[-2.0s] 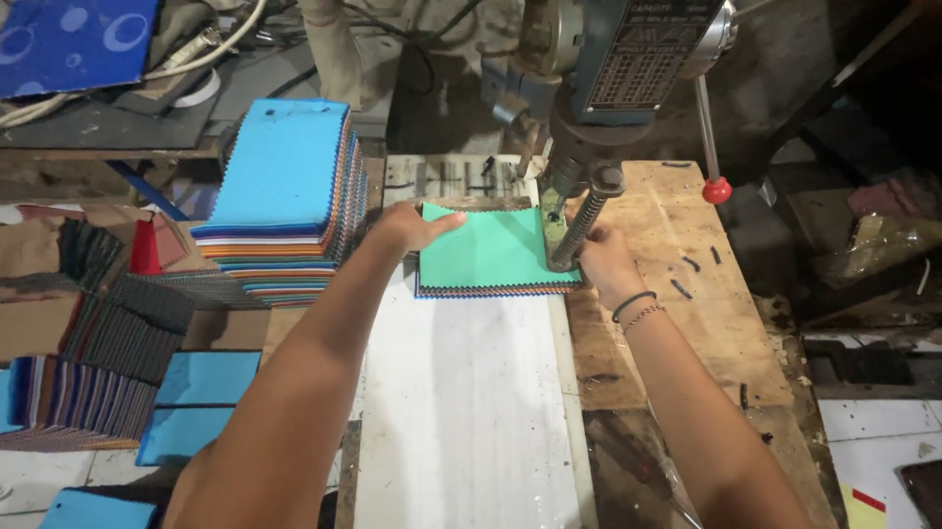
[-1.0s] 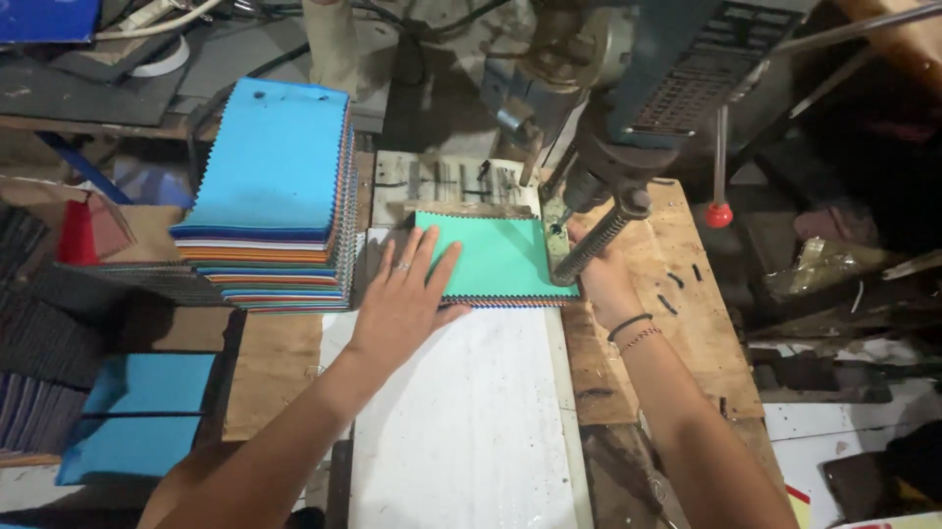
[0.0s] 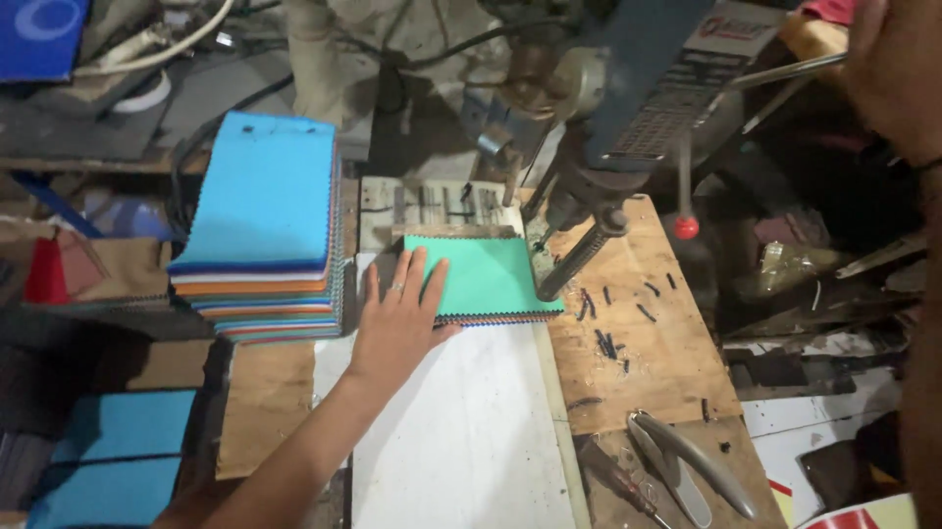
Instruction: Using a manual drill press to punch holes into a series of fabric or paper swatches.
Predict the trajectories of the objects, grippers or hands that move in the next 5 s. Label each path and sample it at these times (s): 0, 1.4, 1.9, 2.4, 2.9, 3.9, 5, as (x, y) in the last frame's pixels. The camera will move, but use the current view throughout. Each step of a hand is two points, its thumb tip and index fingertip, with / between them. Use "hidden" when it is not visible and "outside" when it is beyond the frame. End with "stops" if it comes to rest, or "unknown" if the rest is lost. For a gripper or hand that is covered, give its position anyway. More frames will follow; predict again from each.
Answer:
drill press feed lever with red knob: hidden (881, 30) (906, 82) (924, 96) (894, 98) (854, 115) (836, 127)

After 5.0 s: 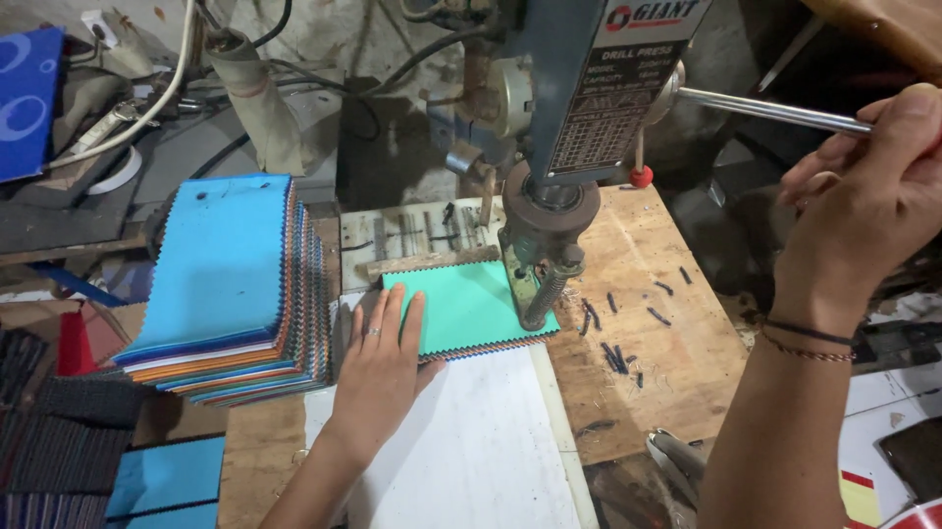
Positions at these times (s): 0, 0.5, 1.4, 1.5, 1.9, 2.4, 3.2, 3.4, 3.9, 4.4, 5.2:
drill press feed lever with red knob: (780, 112) (776, 115) (769, 128) (768, 128) (767, 133) (763, 137) (753, 133) (752, 118) (716, 126) (709, 130) (705, 134)
right hand: (925, 105)/(859, 125) (918, 112)/(854, 132) (889, 143)/(838, 156) (889, 145)/(838, 157) (882, 153)/(836, 164) (871, 164)/(828, 169) (715, 153)/(844, 222) (690, 159)/(788, 209) (730, 132)/(775, 199) (725, 138)/(752, 202) (725, 146)/(742, 209)

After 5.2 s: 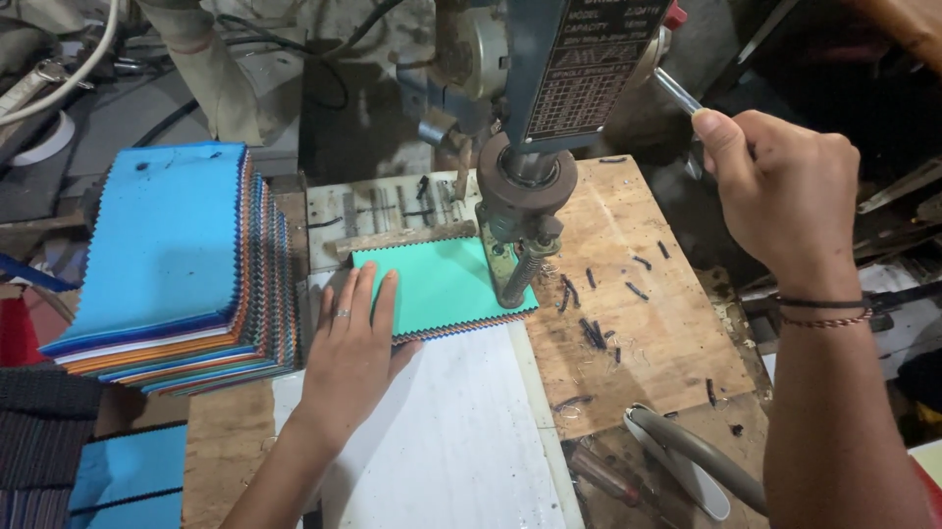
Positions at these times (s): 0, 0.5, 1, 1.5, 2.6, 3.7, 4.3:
drill press feed lever with red knob: (689, 101) (687, 102) (684, 106) (680, 109) (671, 118) (667, 126) (662, 126)
right hand: (709, 114)/(723, 181) (707, 115)/(720, 181) (705, 118)/(710, 185) (702, 118)/(701, 183) (688, 129)/(680, 185) (653, 154)/(694, 192) (653, 148)/(689, 195)

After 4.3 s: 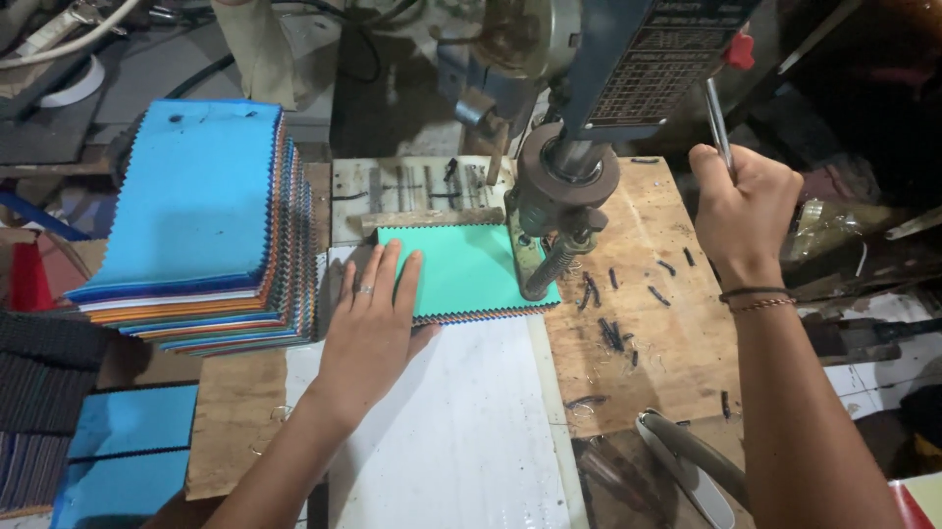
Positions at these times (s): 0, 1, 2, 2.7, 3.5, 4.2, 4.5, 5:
drill press feed lever with red knob: (718, 126) (721, 130) (714, 129) (709, 134) (705, 135) (700, 142) (697, 138) (728, 133)
right hand: (704, 150)/(739, 201) (697, 137)/(713, 200) (690, 132)/(706, 194) (688, 125)/(701, 188) (692, 124)/(695, 180) (696, 129)/(691, 168) (684, 120)/(685, 154) (717, 137)/(735, 194)

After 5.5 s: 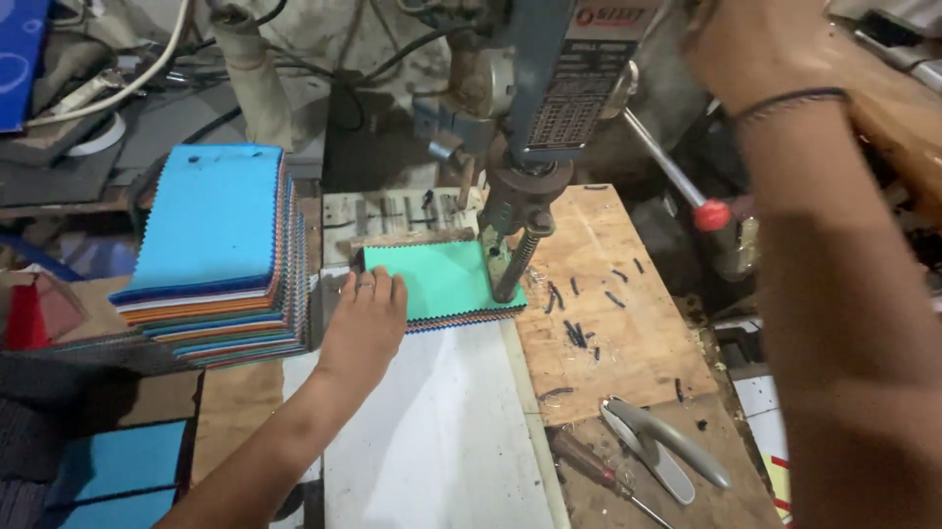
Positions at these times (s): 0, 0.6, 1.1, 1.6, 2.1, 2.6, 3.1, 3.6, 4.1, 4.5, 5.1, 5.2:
swatch stack with green and blue faces: (440, 284) (440, 284) (421, 380) (412, 448) (419, 471) (419, 469) (427, 473) (431, 481) (437, 496) (436, 489) (426, 448) (429, 448)
drill press feed lever with red knob: (680, 21) (714, 45) (697, 45) stops
screwdriver with brown handle: (606, 478) (606, 478) (606, 478) (612, 447) (578, 435) (536, 446) (592, 455) (610, 479) stops
left hand: (381, 331)/(396, 278) (374, 307)/(399, 280) (376, 457)/(386, 421) (454, 380)/(408, 378) (462, 396)/(446, 368) (459, 396)/(450, 367) (463, 397)/(452, 369) (467, 406)/(455, 374) (428, 499)/(426, 398) (380, 523)/(369, 456) outside outside/(428, 509)
right hand: (694, 22)/(726, 25) (652, 96)/(640, 61) (592, 424)/(579, 396) (601, 470)/(574, 390) (594, 471)/(612, 410) (569, 504)/(546, 466) (591, 483)/(614, 430) (529, 411)/(525, 364) (488, 445)/(463, 402) (509, 449)/(479, 399) (510, 357)/(502, 345) (522, 366)/(513, 347)

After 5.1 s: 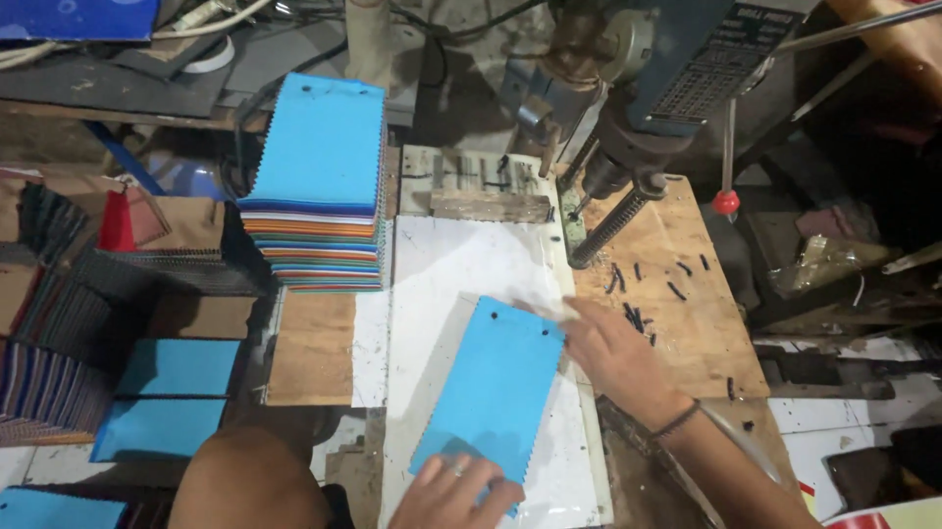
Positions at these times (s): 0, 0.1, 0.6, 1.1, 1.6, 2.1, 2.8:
swatch stack with green and blue faces: (492, 397) (497, 397) (506, 386) stops
black binder clip: (457, 503) (465, 509) (507, 500) (547, 491) (536, 499) (652, 484) (631, 510)
left hand: (522, 501)/(509, 493) (500, 487)/(489, 452) (480, 479)/(468, 409) (559, 385)/(547, 329) (567, 394)/(548, 329) (440, 438)/(437, 412) (477, 403)/(483, 411)
right hand: (577, 328)/(568, 316) (591, 337)/(581, 318) (557, 388)/(554, 344) (553, 484)/(533, 492) outside (645, 446)/(653, 437) (530, 395)/(557, 380)

